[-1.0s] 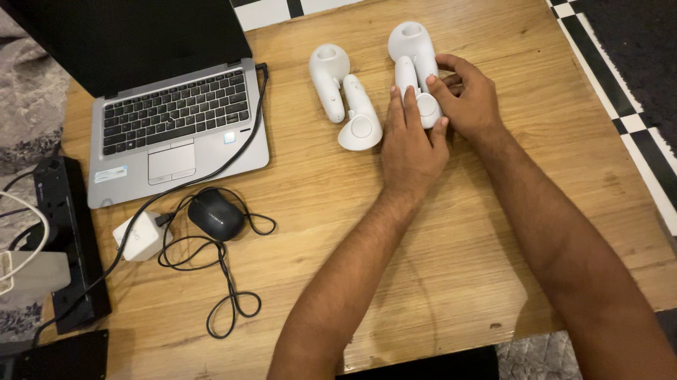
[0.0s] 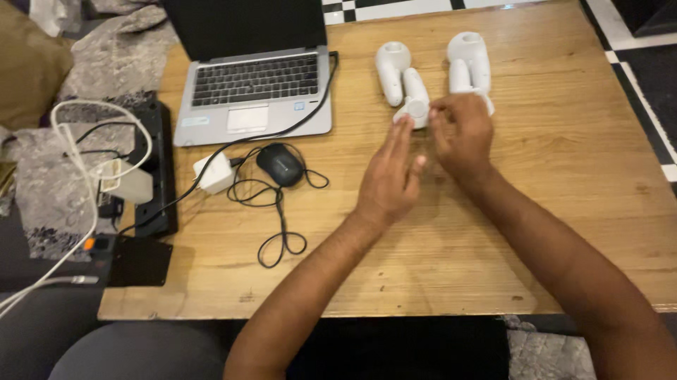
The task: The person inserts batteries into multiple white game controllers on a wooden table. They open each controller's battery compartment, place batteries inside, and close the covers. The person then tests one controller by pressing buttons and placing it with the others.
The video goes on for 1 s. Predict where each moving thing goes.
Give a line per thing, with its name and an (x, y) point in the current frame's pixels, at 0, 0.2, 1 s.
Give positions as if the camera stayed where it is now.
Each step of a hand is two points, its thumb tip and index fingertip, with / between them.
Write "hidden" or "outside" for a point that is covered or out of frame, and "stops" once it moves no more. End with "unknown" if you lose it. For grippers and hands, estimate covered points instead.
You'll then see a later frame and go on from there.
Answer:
left hand: (420, 159)/(407, 119) (364, 145)/(348, 109) (322, 115)/(312, 93)
right hand: (432, 112)/(435, 106) (372, 150)/(372, 144) (330, 81)/(344, 63)

